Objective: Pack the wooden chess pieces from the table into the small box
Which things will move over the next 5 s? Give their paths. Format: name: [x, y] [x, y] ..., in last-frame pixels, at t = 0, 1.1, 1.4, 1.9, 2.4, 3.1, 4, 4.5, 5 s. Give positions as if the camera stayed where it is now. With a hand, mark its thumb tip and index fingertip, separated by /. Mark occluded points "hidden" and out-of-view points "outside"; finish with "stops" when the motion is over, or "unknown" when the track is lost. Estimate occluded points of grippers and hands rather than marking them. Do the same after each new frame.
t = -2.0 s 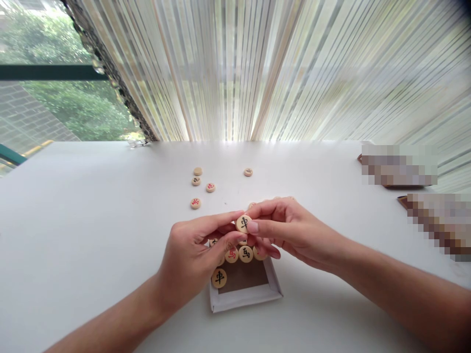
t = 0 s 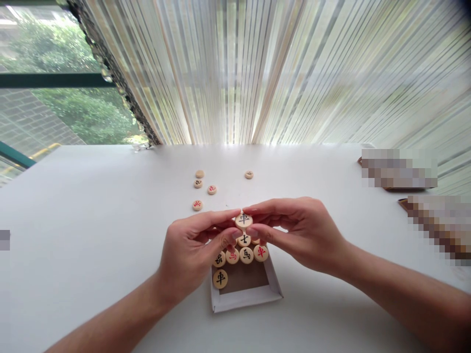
wooden chess piece with black chariot character: [244, 220] [246, 230] [245, 232] [249, 236] [247, 237] [245, 228] [244, 258] [226, 280] [223, 280]
left hand: [240, 231]/[243, 214] [250, 245]/[255, 230] [249, 244]/[252, 225] [247, 241]/[255, 232] [247, 249]/[253, 230] [241, 238]/[245, 228] [215, 219]/[227, 208] stops
right hand: [245, 235]/[238, 220] [240, 244]/[254, 243] [243, 232]/[255, 243] [238, 262]/[251, 242] [243, 255]/[253, 250] [240, 246]/[240, 239] [247, 266]/[248, 263] [228, 286]/[227, 286] [223, 283]/[224, 290]

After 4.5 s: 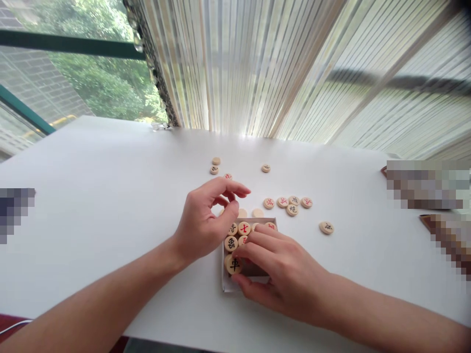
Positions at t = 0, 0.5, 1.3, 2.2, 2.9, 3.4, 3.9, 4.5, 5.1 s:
left hand: [235, 203]/[248, 197] [236, 202]/[248, 196] [230, 189]/[237, 188] [213, 174]/[218, 171] [207, 165]/[213, 167] [213, 174]/[216, 174] [217, 175]/[217, 174] [224, 178]/[224, 174] [233, 183]/[234, 181]
right hand: [239, 268]/[238, 268] [235, 265]/[235, 272] [253, 262]/[255, 275] [297, 176]/[297, 192] [297, 176]/[297, 191] [292, 179]/[295, 195] [293, 177]/[293, 190] [282, 189]/[280, 197] [278, 190]/[278, 200]

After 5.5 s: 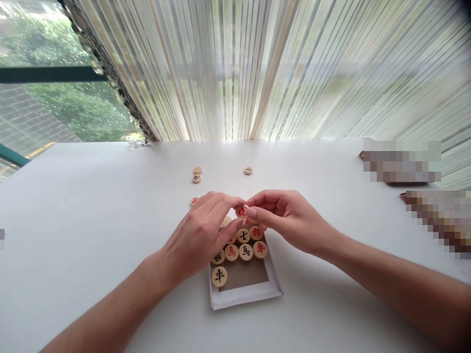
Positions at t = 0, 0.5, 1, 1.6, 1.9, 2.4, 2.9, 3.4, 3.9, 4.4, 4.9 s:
wooden chess piece with red cannon character: [241, 212] [247, 216] [246, 214] [249, 222] [249, 223] [246, 223] [252, 225] [249, 228] [247, 228] [244, 222] [243, 221]
left hand: [241, 218]/[246, 210] [243, 223]/[250, 213] [243, 223]/[249, 208] [244, 230]/[251, 214] [246, 234]/[256, 223] [243, 230]/[253, 216] [242, 232]/[261, 216] [247, 238]/[256, 220] [244, 235]/[254, 216] [240, 231]/[243, 213] [238, 230]/[239, 216]
right hand: [241, 218]/[242, 214] [239, 226]/[243, 221] [244, 215]/[240, 223] [243, 237]/[245, 234] [242, 236]/[248, 237] [246, 227]/[242, 235] [241, 243]/[246, 235] [243, 242]/[246, 244] [247, 236]/[235, 237] [246, 242]/[237, 218] [248, 234]/[244, 221]

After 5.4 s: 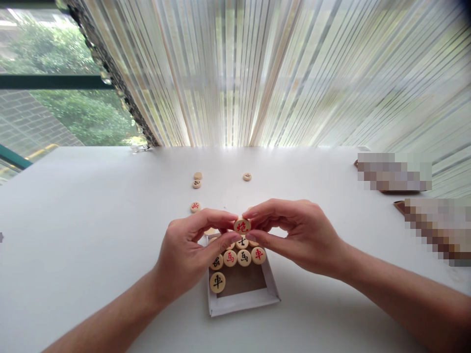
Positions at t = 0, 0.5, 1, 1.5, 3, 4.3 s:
wooden chess piece with red cannon character: [242, 227] [242, 227] [242, 227] [242, 228] [243, 229] [248, 238]
left hand: [236, 236]/[238, 222] [237, 236]/[239, 223] [236, 236]/[238, 223] [237, 237]/[238, 225] [238, 238]/[239, 223] [243, 244]/[250, 232]
right hand: [248, 238]/[242, 225] [246, 238]/[241, 225] [245, 240]/[242, 226] [245, 240]/[242, 226] [243, 244]/[236, 228] [240, 262]/[248, 245]

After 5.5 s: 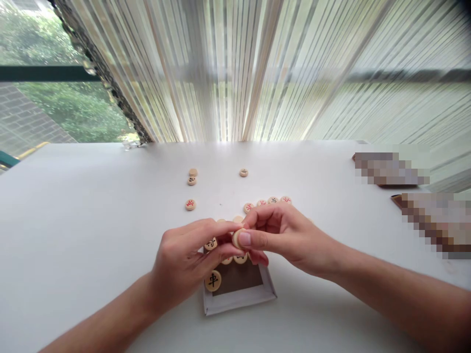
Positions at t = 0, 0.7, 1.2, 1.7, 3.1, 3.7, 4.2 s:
wooden chess piece with red cannon character: [240, 238] [237, 284] [237, 284] [237, 284] [242, 274] [237, 259] [234, 284]
left hand: [241, 247]/[248, 233] [232, 233]/[242, 231] [225, 223]/[230, 224] [229, 232]/[234, 239] [228, 248]/[225, 270] [234, 252]/[231, 270] [206, 215]/[210, 238]
right hand: [236, 253]/[245, 250] [233, 248]/[234, 243] [233, 238]/[243, 247] unknown

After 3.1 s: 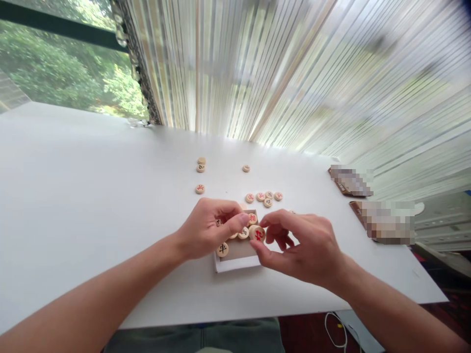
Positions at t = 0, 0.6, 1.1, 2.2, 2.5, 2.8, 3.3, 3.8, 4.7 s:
wooden chess piece with red cannon character: [258, 235] [249, 228] [239, 251] [235, 246] stops
left hand: [250, 216]/[242, 234] [250, 222]/[245, 235] [230, 192]/[229, 212] [224, 187]/[224, 205] [191, 159]/[195, 167] [191, 168]/[191, 167] [192, 175]/[194, 174] [204, 181]/[204, 182] [221, 206]/[222, 207]
right hand: [255, 241]/[265, 238] [250, 231]/[249, 226] [242, 252]/[246, 253] [239, 248]/[242, 252] [264, 204]/[267, 219] [271, 189]/[268, 200] [269, 192]/[266, 203] [291, 176]/[284, 191] [274, 186]/[271, 192]

